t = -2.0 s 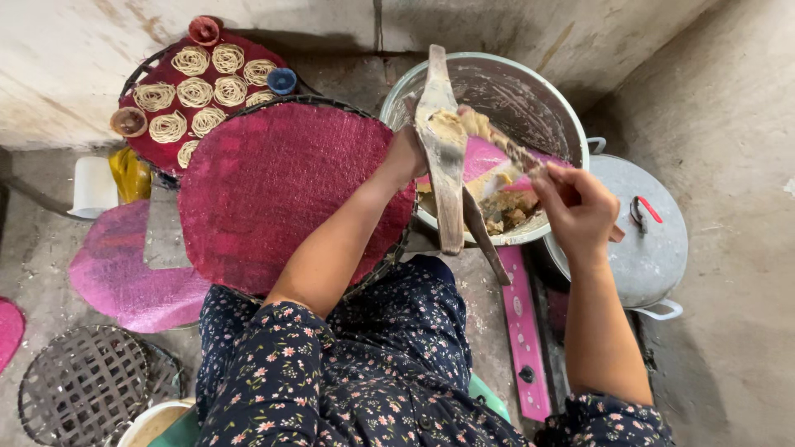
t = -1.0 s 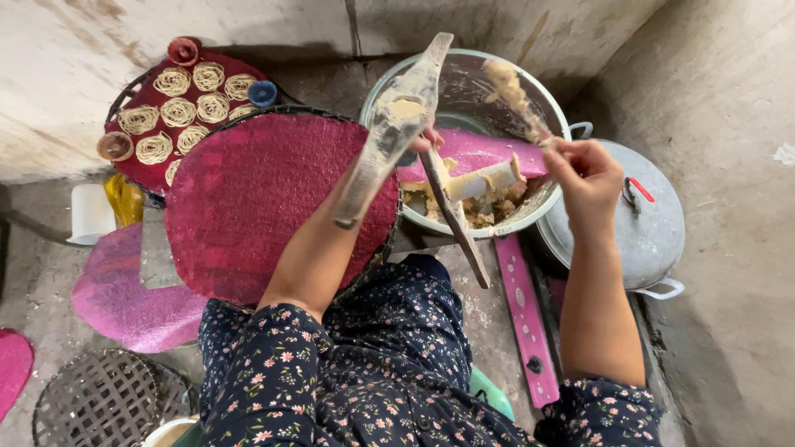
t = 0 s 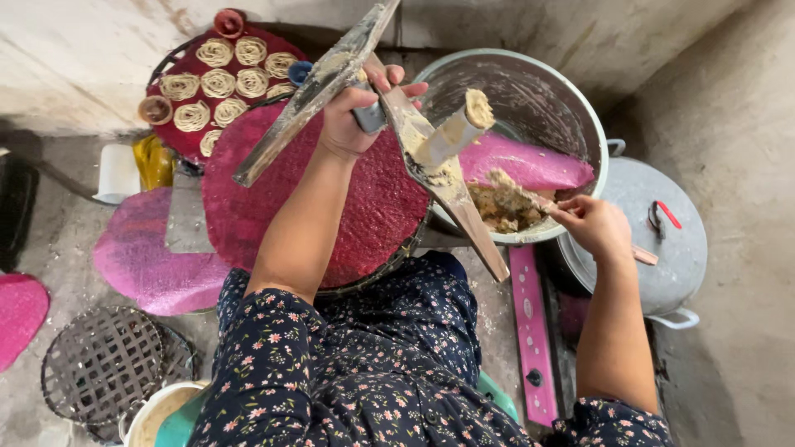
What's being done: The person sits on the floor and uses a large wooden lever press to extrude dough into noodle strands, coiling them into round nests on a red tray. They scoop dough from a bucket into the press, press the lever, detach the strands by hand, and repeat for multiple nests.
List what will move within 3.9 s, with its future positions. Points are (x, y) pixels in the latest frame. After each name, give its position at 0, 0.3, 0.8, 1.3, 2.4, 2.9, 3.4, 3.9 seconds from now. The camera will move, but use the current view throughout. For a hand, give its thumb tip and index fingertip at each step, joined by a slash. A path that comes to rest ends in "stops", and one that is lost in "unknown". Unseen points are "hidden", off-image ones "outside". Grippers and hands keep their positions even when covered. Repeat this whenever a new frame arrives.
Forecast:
wooden press handle with dough barrel: (325, 82) (297, 113) (287, 229) (295, 227) (332, 222) (354, 210) (351, 215) (368, 237)
wooden press handle with plunger: (432, 164) (414, 220) (388, 197) (329, 200) (366, 204) (389, 190) (392, 204) (423, 237)
wooden dough spatula: (565, 217) (528, 233) stops
left hand: (371, 99)/(384, 88) (346, 155)/(360, 140) (296, 249)/(300, 223) (302, 255)/(301, 230) (197, 118)/(251, 124) unknown
right hand: (552, 213)/(564, 206) (477, 228)/(409, 216) (397, 237)/(395, 182) (347, 287)/(351, 209) (430, 241)/(418, 242) (439, 255)/(438, 251) (436, 275)/(439, 264) (466, 307)/(459, 282)

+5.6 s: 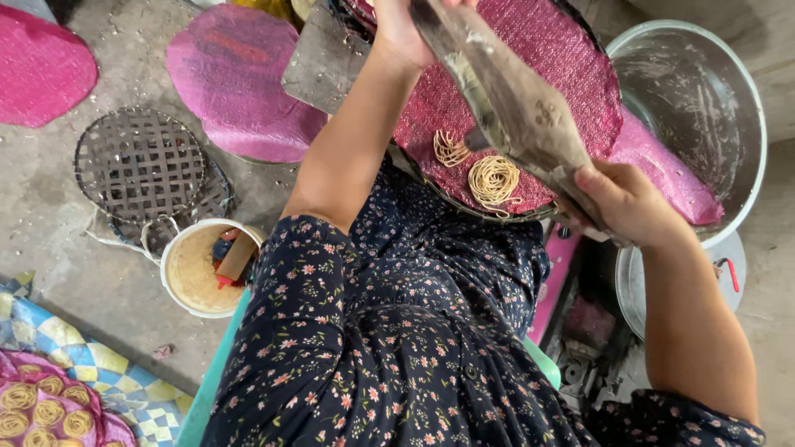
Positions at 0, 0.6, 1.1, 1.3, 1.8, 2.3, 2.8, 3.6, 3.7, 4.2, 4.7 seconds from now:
wooden press handle with dough barrel: (487, 114) (476, 110) (474, 143) (475, 147) (512, 128) (461, 103) (412, 187) (430, 195) stops
wooden press handle with plunger: (534, 114) (521, 104) (521, 149) (520, 149) (556, 126) (510, 117) (373, 127) (398, 144) (395, 142) (396, 143) (404, 139)
right hand: (573, 171)/(555, 189) (568, 174)/(557, 169) (566, 212)/(553, 192) (566, 214)/(549, 198) (586, 200)/(570, 187) (554, 199)/(531, 181) (506, 226)/(515, 214) (500, 212)/(512, 212) (503, 208)/(512, 208) (520, 204)/(530, 201) (582, 173)/(589, 178)

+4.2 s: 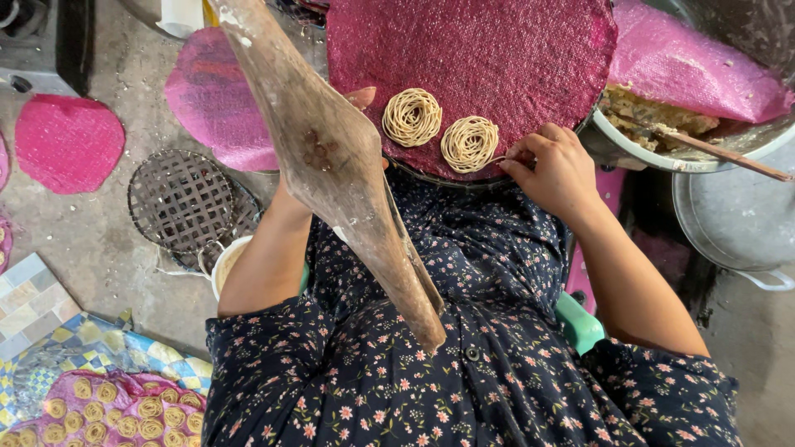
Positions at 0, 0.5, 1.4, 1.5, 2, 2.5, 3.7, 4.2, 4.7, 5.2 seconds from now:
wooden press handle with dough barrel: (376, 192) (384, 191) (676, 107) (648, 100) outside outside (646, 41) (624, 61) (661, 48) (651, 21)
wooden press handle with plunger: (325, 151) (335, 144) outside outside outside (759, 50) (681, 111) (661, 132) (699, 118) (699, 91)
wooden dough spatula: (715, 150) (715, 150) (715, 150) (715, 150) (715, 150) outside (732, 157) (714, 156) (720, 158) (718, 149)
left hand: (368, 140)/(364, 105) (372, 151)/(366, 119) (635, 129)/(623, 109) (629, 102)/(616, 93) outside (699, 7)/outside (656, 76)/(665, 39) (616, 104)/(626, 16) (677, 82)/(705, 41) (673, 58)/(696, 10)
right hand: (507, 165)/(518, 158) (568, 113)/(578, 116) (769, 118)/outside outside outside (777, 151)/(772, 160) (699, 157)/(703, 164) (671, 158)/(678, 155) (677, 147)/(687, 157) (665, 146)/(663, 149)

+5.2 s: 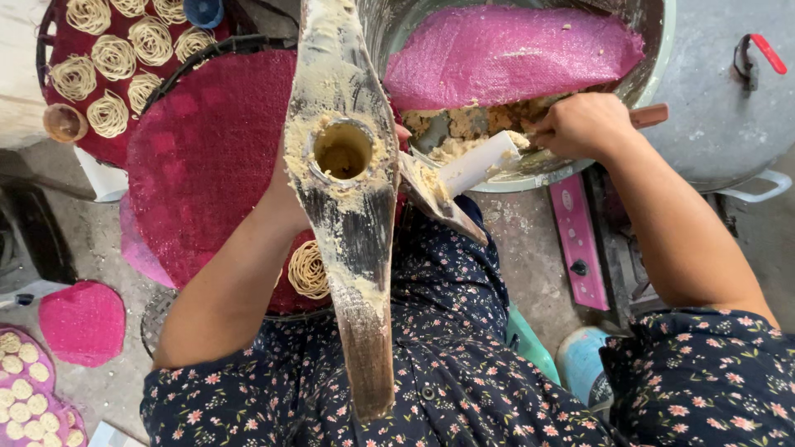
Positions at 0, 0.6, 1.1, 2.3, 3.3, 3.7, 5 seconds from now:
wooden press handle with dough barrel: (343, 155) (334, 169) (357, 156) (425, 106) (465, 125) (438, 99) (407, 110)
wooden press handle with plunger: (435, 189) (434, 198) (427, 226) (451, 210) (452, 209) (450, 200) (464, 227)
wooden dough spatula: (590, 127) (543, 132) (613, 127) (702, 116) (606, 120) (706, 174) (540, 222)
left hand: (386, 177)/(388, 116) (372, 183)/(385, 145) (390, 179)/(387, 146) (422, 124)/(421, 103) (446, 146)/(439, 128) (427, 125)/(420, 101) (416, 111)/(419, 95)
right hand: (539, 141)/(543, 141) (512, 146)/(512, 137) (622, 146)/(620, 132) (703, 133)/(750, 71) (509, 158)/(535, 136) (641, 161)/(673, 155) (551, 221)/(566, 208)

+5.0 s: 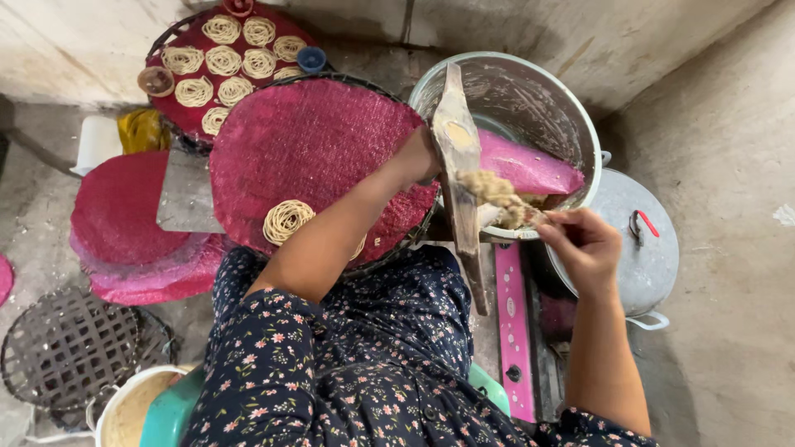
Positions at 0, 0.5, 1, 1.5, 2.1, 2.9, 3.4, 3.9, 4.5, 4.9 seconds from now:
wooden press handle with dough barrel: (457, 147) (359, 133) (364, 205) (385, 201) (399, 222) (406, 178) (406, 186) (411, 183) (433, 200) (450, 182)
wooden press handle with plunger: (470, 242) (458, 226) (478, 193) (430, 208) (486, 181) (452, 163) (452, 173) (461, 183) (484, 203) (500, 186)
wooden dough spatula: (540, 220) (526, 228) (507, 238) (484, 251) hidden hidden hidden hidden hidden hidden
left hand: (465, 146)/(465, 142) (402, 172)/(413, 123) (378, 229)/(370, 168) (388, 227)/(387, 192) (334, 124)/(399, 11) (335, 59)/(382, 80) (316, 54)/(363, 83) unknown
right hand: (548, 219)/(557, 215) (506, 224)/(450, 220) (476, 243)/(482, 190) (405, 265)/(441, 194) (562, 285)/(447, 260) (499, 219)/(456, 215) (508, 244)/(484, 229) (506, 252)/(487, 237) (527, 281)/(505, 259) (530, 267)/(515, 249)

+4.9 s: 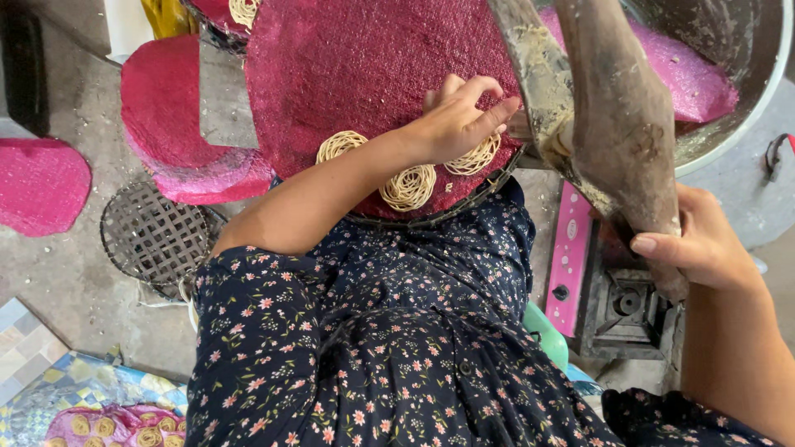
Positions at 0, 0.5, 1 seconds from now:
wooden press handle with dough barrel: (553, 112) (573, 111) (587, 112)
wooden press handle with plunger: (627, 124) (645, 123) (658, 118)
left hand: (506, 106)/(488, 119) (477, 69)/(451, 107) (490, 64)/(465, 101)
right hand: (645, 245)/(624, 210) (657, 237)/(635, 201) (655, 235)/(629, 192)

